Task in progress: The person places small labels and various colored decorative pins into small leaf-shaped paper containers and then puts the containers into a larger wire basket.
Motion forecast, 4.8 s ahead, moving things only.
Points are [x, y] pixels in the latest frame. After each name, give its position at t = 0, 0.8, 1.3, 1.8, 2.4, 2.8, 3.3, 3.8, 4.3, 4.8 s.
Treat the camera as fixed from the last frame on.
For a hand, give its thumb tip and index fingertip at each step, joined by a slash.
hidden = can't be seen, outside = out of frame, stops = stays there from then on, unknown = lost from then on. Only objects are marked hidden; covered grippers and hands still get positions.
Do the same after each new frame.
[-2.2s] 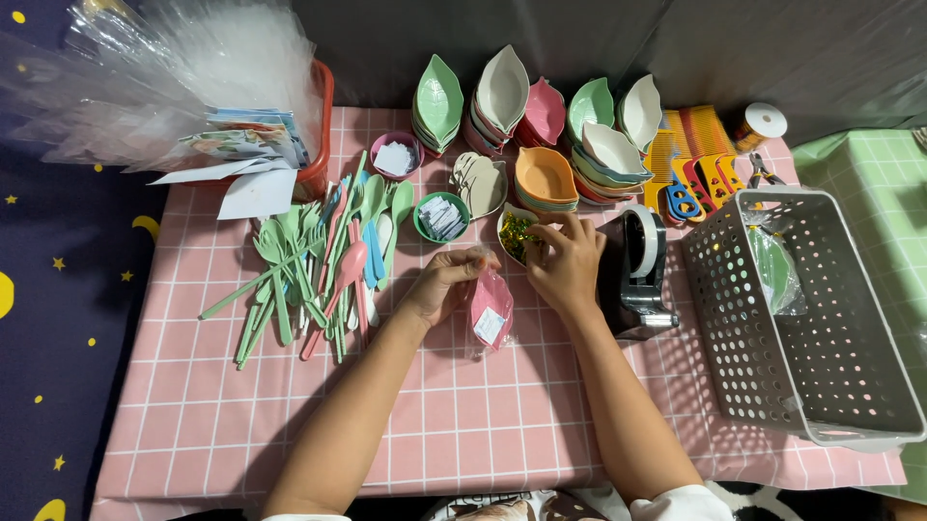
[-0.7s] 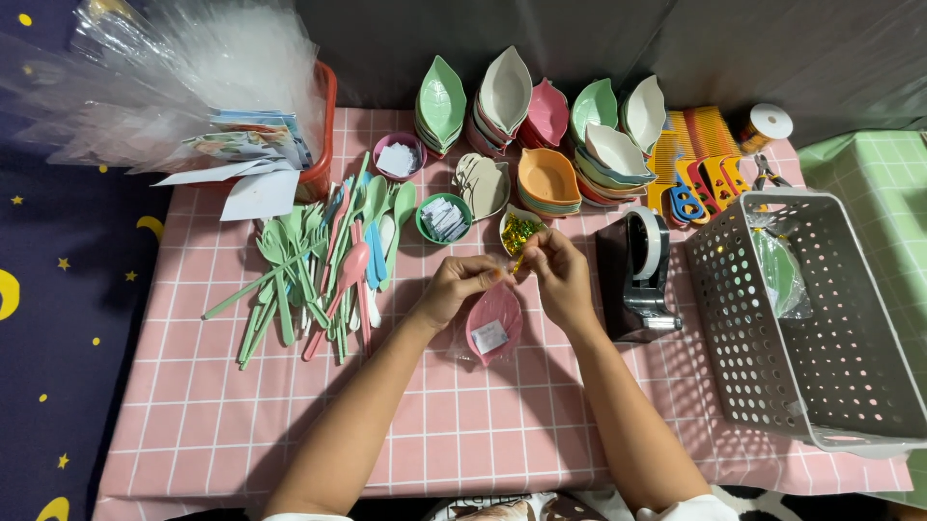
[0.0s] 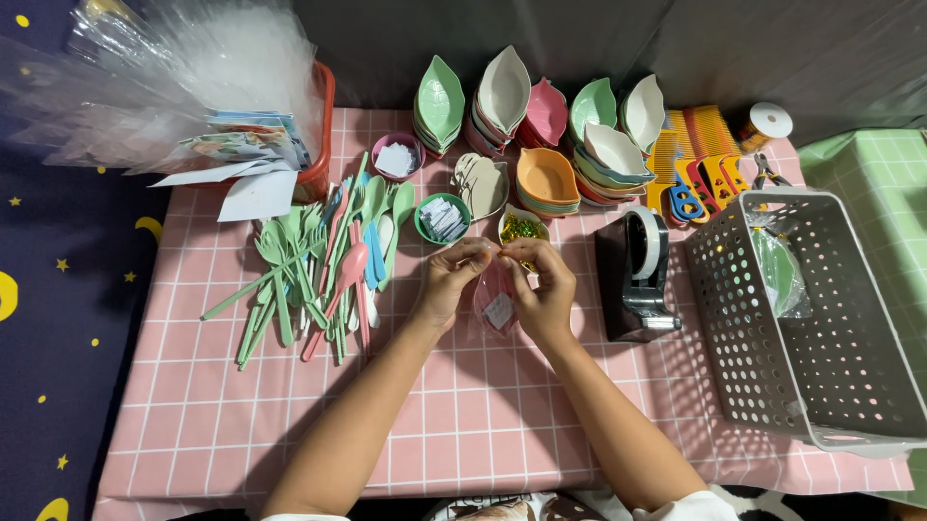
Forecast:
pink leaf dish in clear bag with label: [495, 295] [496, 304] [487, 318] [484, 306] [488, 304] [490, 302] [494, 312] [491, 303] stops
left hand: [489, 253]/[493, 250] [500, 259]/[491, 242] [502, 271]/[491, 252] [501, 261]/[496, 242] [498, 260]/[488, 243] [500, 259]/[499, 243] [496, 265]/[493, 254] [495, 262]/[500, 259] stops
right hand: [502, 255]/[506, 254] [498, 265]/[506, 239] [489, 284]/[486, 263] [500, 264]/[507, 262] [498, 260]/[504, 256] [506, 257]/[513, 256] [499, 264]/[506, 263] [498, 259]/[505, 260] [498, 260]/[506, 260] [497, 269]/[504, 264]

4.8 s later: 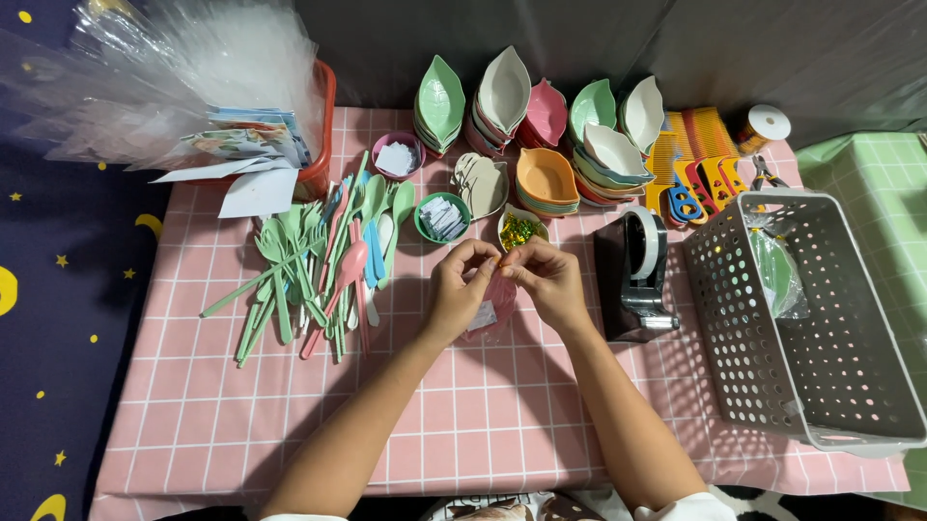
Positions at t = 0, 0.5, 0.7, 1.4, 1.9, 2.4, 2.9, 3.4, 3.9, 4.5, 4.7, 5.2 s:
pink leaf dish in clear bag with label: [492, 301] [492, 302] [492, 299] [492, 294] [505, 289] [502, 295] [511, 311] [506, 320] [502, 302] [489, 304] stops
left hand: [495, 257]/[502, 258] [494, 258]/[499, 260] [499, 255]/[503, 258] [494, 251]/[495, 255] [501, 265]/[508, 261] [500, 259]/[503, 251] [513, 267]/[515, 257] [505, 279]/[514, 267] [494, 254]/[496, 255] [488, 249]/[484, 258] [482, 248]/[478, 257] [489, 252]/[474, 257]
right hand: [497, 268]/[504, 263] [497, 269]/[505, 263] [495, 266]/[506, 259] [500, 263]/[502, 254] [511, 255]/[515, 248] [513, 249]/[513, 245] [508, 253]/[508, 247] [506, 254]/[509, 254] [492, 262]/[501, 240] [486, 265]/[491, 260] stops

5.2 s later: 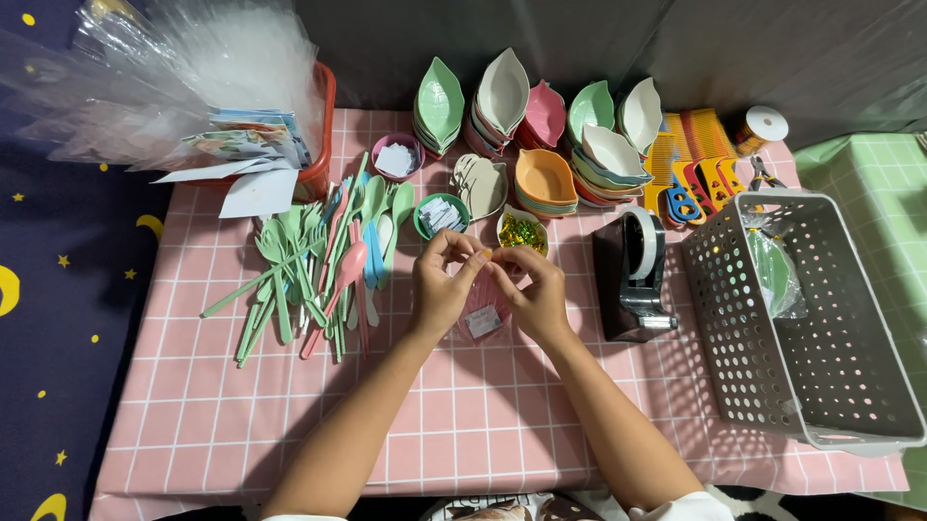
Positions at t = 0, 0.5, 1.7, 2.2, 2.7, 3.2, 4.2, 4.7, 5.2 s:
gold twist tie: [487, 253] [485, 254] [505, 261] [506, 262] [495, 254] [495, 254] [491, 254] stops
left hand: [487, 251]/[472, 257] [481, 244]/[474, 242] [507, 265]/[512, 264] [505, 268]/[508, 266] [489, 256]/[493, 250] [489, 255]/[491, 249] [486, 250]/[487, 253] [473, 241]/[478, 246] [488, 251]/[477, 241]
right hand: [484, 264]/[489, 258] [488, 260]/[489, 257] [515, 249]/[511, 246] [516, 250]/[513, 244] [496, 258]/[505, 246] [495, 258]/[496, 252] [494, 256]/[497, 254] [485, 258]/[486, 257] [488, 257]/[489, 256]

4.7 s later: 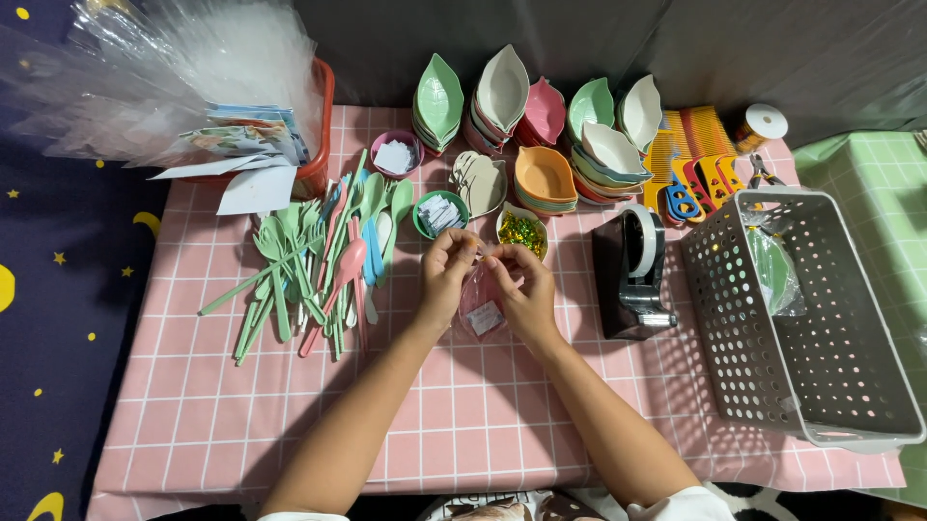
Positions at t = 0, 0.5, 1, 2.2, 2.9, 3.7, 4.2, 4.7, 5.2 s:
gold twist tie: [482, 255] [487, 251] [489, 256] hidden [494, 254] [501, 255] [501, 255] [497, 253] [491, 257]
left hand: [473, 238]/[478, 244] [488, 248]/[477, 238] [475, 250]/[489, 267] [467, 251]/[501, 254] [489, 254]/[490, 242] [496, 254]/[499, 249] [496, 258]/[498, 251] [492, 254]/[491, 248] [483, 244]/[486, 246]
right hand: [485, 256]/[486, 255] [488, 254]/[489, 253] [489, 256]/[492, 254] [485, 259]/[489, 258] [499, 251]/[501, 241] [509, 248]/[509, 255] [509, 248]/[507, 255] [511, 247]/[505, 240] [500, 257]/[510, 238]

